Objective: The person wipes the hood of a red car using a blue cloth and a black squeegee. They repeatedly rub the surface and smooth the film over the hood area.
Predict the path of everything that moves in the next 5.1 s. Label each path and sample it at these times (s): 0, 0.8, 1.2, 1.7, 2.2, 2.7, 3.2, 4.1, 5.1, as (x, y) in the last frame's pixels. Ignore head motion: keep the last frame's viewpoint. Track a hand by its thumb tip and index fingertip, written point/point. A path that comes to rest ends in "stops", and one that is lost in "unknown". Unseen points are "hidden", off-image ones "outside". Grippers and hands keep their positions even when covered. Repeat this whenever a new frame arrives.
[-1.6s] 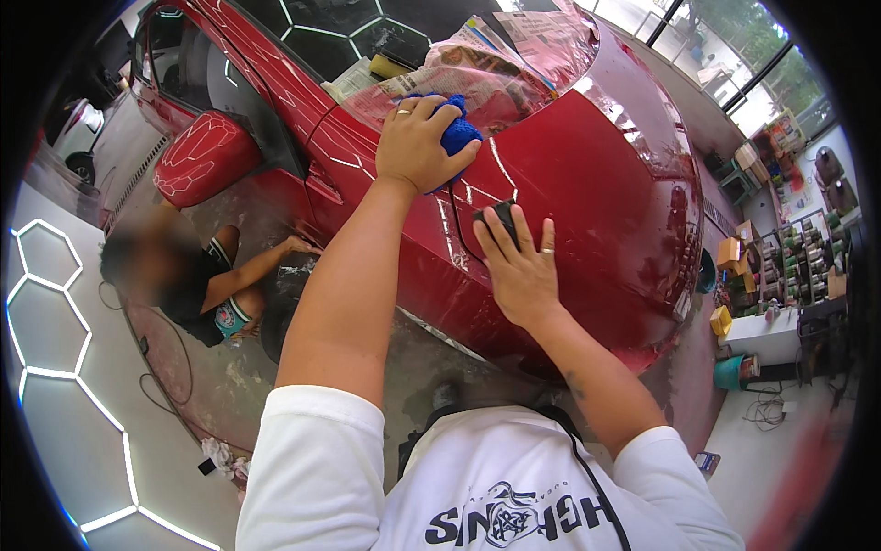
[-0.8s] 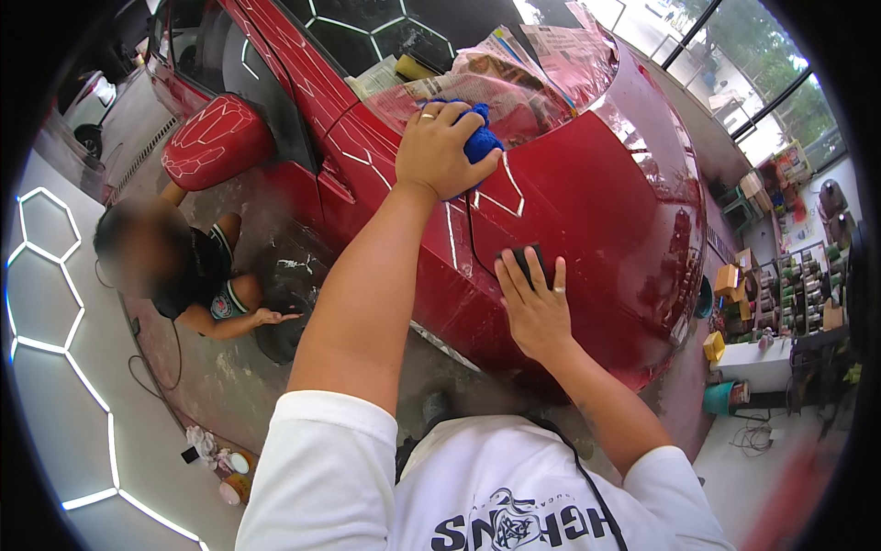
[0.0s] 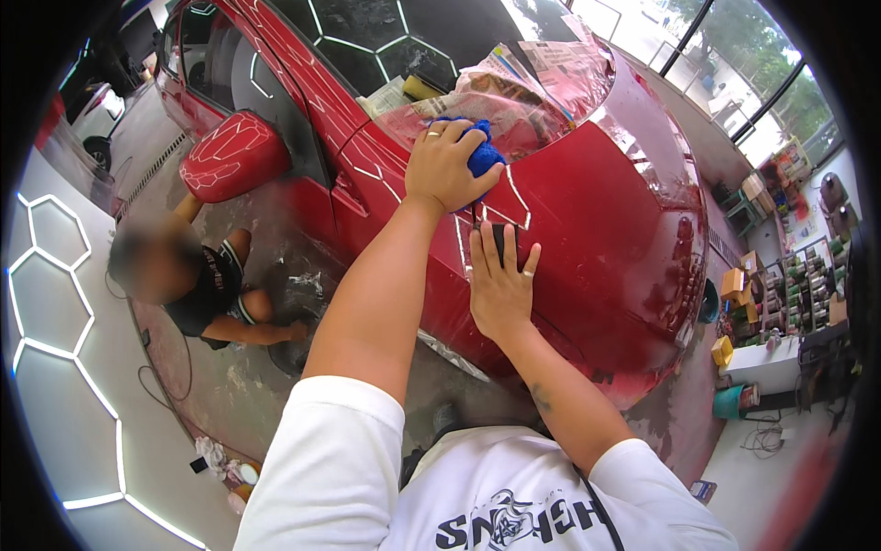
blue cloth: (476, 149) (470, 147) (474, 150) (467, 152) (469, 150) (469, 152) (468, 153) (590, 283) (468, 183)
black squeegee pad: (497, 245) (501, 224) (532, 254) (511, 261) (534, 291) (495, 257) (528, 236) (652, 439) (582, 318)
left hand: (496, 167)/(481, 140) (492, 163)/(477, 135) (494, 162)/(478, 134) (488, 163)/(474, 135) (489, 161)/(475, 134) (491, 164)/(477, 137) (489, 165)/(478, 137) (615, 306)/(614, 295) (483, 184)/(469, 170)
right hand: (474, 279)/(476, 239) (509, 270)/(492, 238) (538, 295)/(519, 267) (519, 304)/(502, 272) (527, 318)/(511, 290) (489, 300)/(483, 264) (506, 275)/(524, 231) (651, 440)/(657, 433) (577, 342)/(563, 322)

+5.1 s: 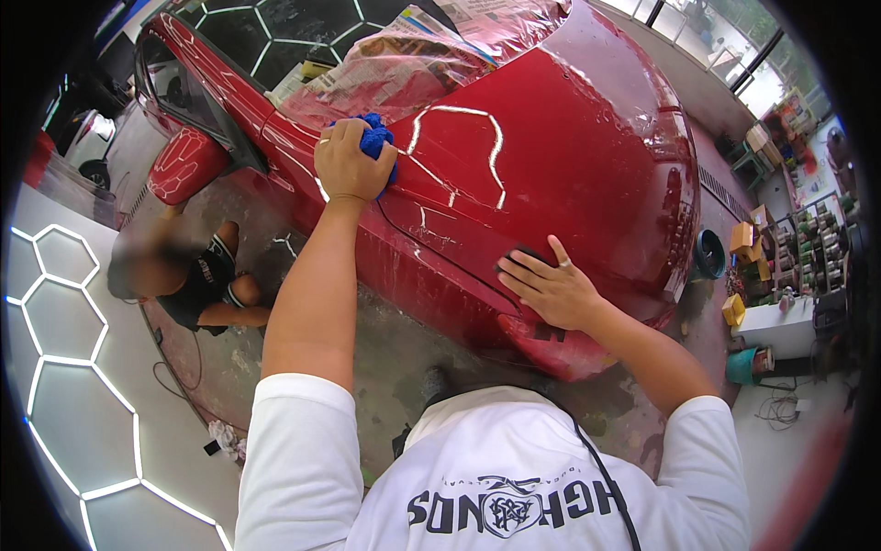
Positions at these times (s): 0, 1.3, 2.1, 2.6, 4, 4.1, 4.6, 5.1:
blue cloth: (370, 142) (371, 131) (374, 133) (371, 136) (510, 225) (574, 250) (610, 200) (512, 165)
black squeegee pad: (523, 267) (464, 234) (408, 197) (419, 217) hidden hidden (635, 288) (589, 298)
left hand: (386, 141)/(370, 130) (392, 136)/(373, 126) (394, 138)/(376, 124) (393, 134)/(372, 126) (512, 233)/(507, 232) (578, 265)/(576, 258) (610, 182)/(588, 181) (526, 191)/(485, 139)
right hand: (520, 294)/(499, 273) (453, 271)/(437, 238) (396, 239)/(391, 200) (401, 242)/(397, 205) (693, 366)/(695, 352) (695, 361)/(694, 349) (637, 315)/(629, 292) (592, 324)/(576, 306)

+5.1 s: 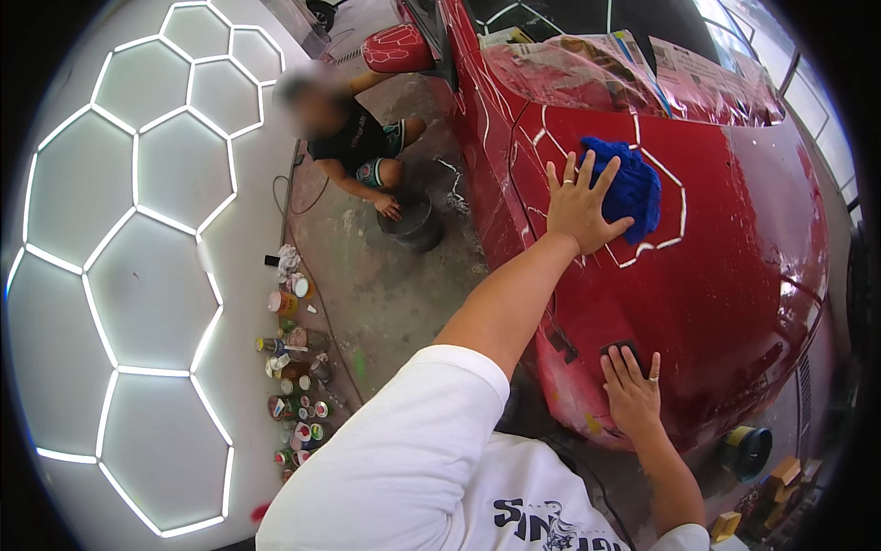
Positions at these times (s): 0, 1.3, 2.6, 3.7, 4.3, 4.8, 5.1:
blue cloth: (622, 187) (619, 186) (677, 296) stops
black squeegee pad: (621, 360) (528, 441) (637, 392) (634, 374) (583, 332) (585, 336) (610, 367)
left hand: (628, 223)/(615, 157) (509, 449)/(508, 442) (665, 393)/(630, 378) (657, 366)/(620, 347) (624, 328)/(577, 318) (638, 325)/(581, 328) (654, 356)/(603, 358)
right hand: (606, 384)/(605, 356) (640, 184)/(641, 150) (661, 322)/(669, 312) (667, 316)/(675, 304) stops

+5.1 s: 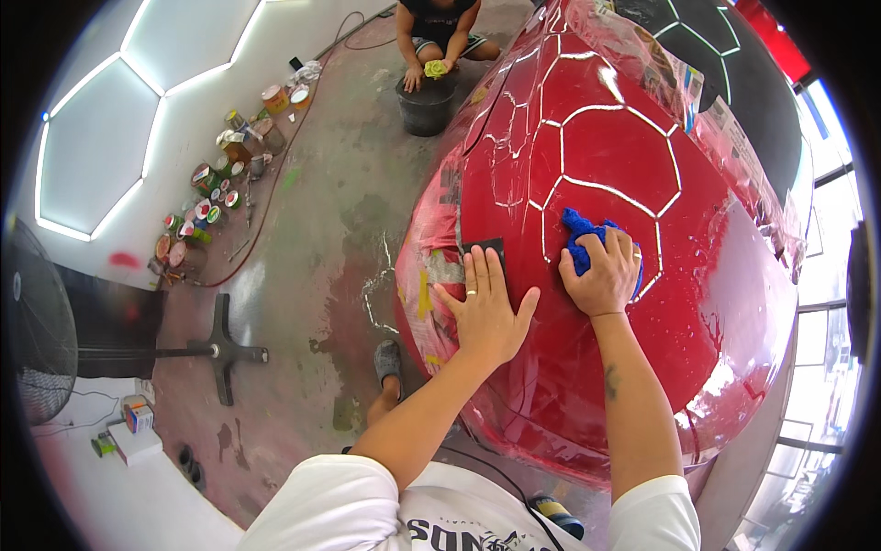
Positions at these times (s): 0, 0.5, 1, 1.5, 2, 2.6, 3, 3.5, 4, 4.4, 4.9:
blue cloth: (595, 247) (593, 247) (597, 251) (590, 237) (550, 214) (610, 240) (606, 237) (607, 239) (603, 237) stops
black squeegee pad: (483, 263) (472, 184) (496, 286) (506, 302) (508, 334) (510, 255) (505, 163) (481, 249) (474, 191) (477, 178) (503, 147)
left hand: (533, 290)/(483, 251) (525, 225)/(480, 178) (537, 313)/(502, 250) (537, 342)/(510, 278) (536, 375)/(511, 318) (543, 291)/(514, 227) (541, 193)/(502, 147) (523, 284)/(487, 225) (523, 230)/(481, 182) (523, 215)/(482, 169) (543, 187)/(504, 138)
right hand: (567, 251)/(582, 245) (566, 254)/(582, 246) (569, 255)/(585, 249) (567, 258)/(587, 217) (527, 211)/(542, 212) (590, 239)/(604, 245) (585, 236)/(599, 242) stops

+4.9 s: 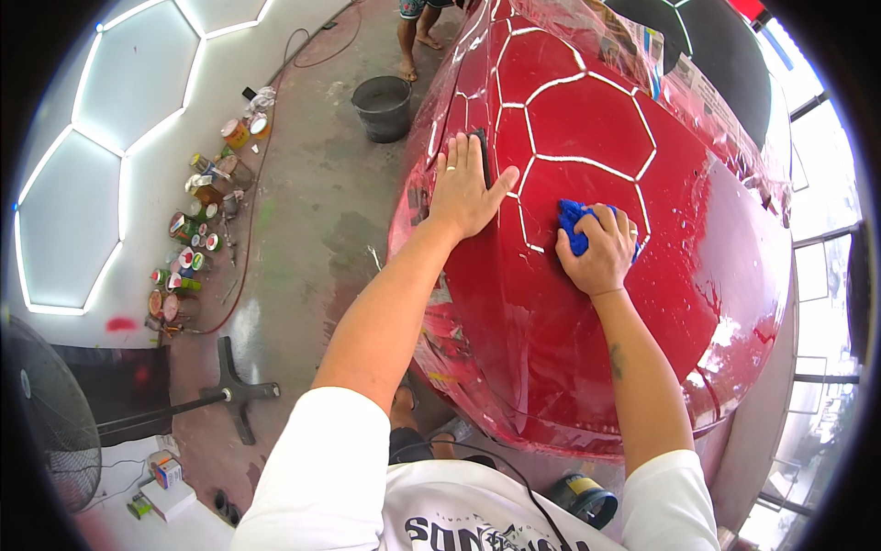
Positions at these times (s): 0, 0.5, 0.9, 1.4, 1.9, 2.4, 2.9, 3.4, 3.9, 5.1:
blue cloth: (585, 227) (587, 231) (584, 223) (487, 107) (553, 173) (551, 167) (548, 171) (549, 169) (553, 175) (566, 177)
black squeegee pad: (472, 156) (466, 157) (467, 234) (479, 207) (494, 84) (490, 58) (493, 62) (495, 87) (483, 135) (501, 247)
left hand: (519, 190)/(472, 145) (511, 182)/(467, 146) (516, 266)/(471, 216) (510, 256)/(481, 199) (525, 112)/(494, 86) (517, 75)/(488, 63) (520, 82)/(492, 61) (517, 101)/(494, 80) (514, 147)/(485, 110) (498, 203)/(500, 216)
right hand: (566, 235)/(581, 236) (565, 237)/(574, 205) (560, 228)/(582, 200) (493, 117)/(509, 119) (548, 191)/(569, 180) (539, 191)/(563, 179) (537, 191)/(561, 179) (535, 189)/(560, 177) (539, 193)/(562, 182) (532, 276)/(591, 228)

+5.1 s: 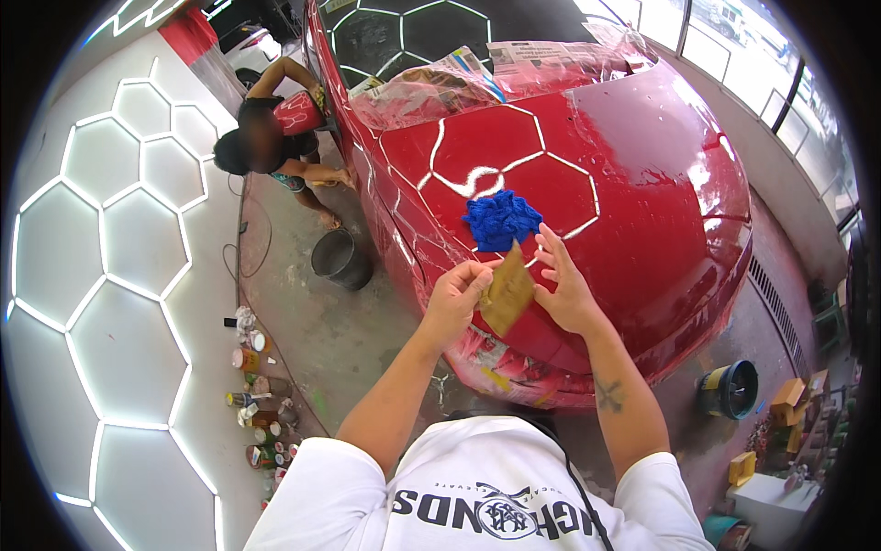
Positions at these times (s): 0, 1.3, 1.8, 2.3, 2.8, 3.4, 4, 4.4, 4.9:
blue cloth: (501, 220) (504, 239) (396, 140) (375, 129) stops
black squeegee pad: (505, 291) (612, 376) (443, 229) (428, 227) (420, 211) (408, 185) (405, 178) (404, 173) (431, 199)
left hand: (481, 270)/(489, 276) (518, 283)/(526, 252) (420, 150)/(414, 140) (401, 134)/(396, 127) stops
right hand: (536, 289)/(539, 230) (610, 376)/(636, 358) (441, 261)/(437, 235) (423, 260)/(419, 232) (408, 237)/(409, 209) (396, 210)/(398, 182) (392, 205)/(395, 177) (389, 199)/(395, 172) (420, 218)/(414, 192)

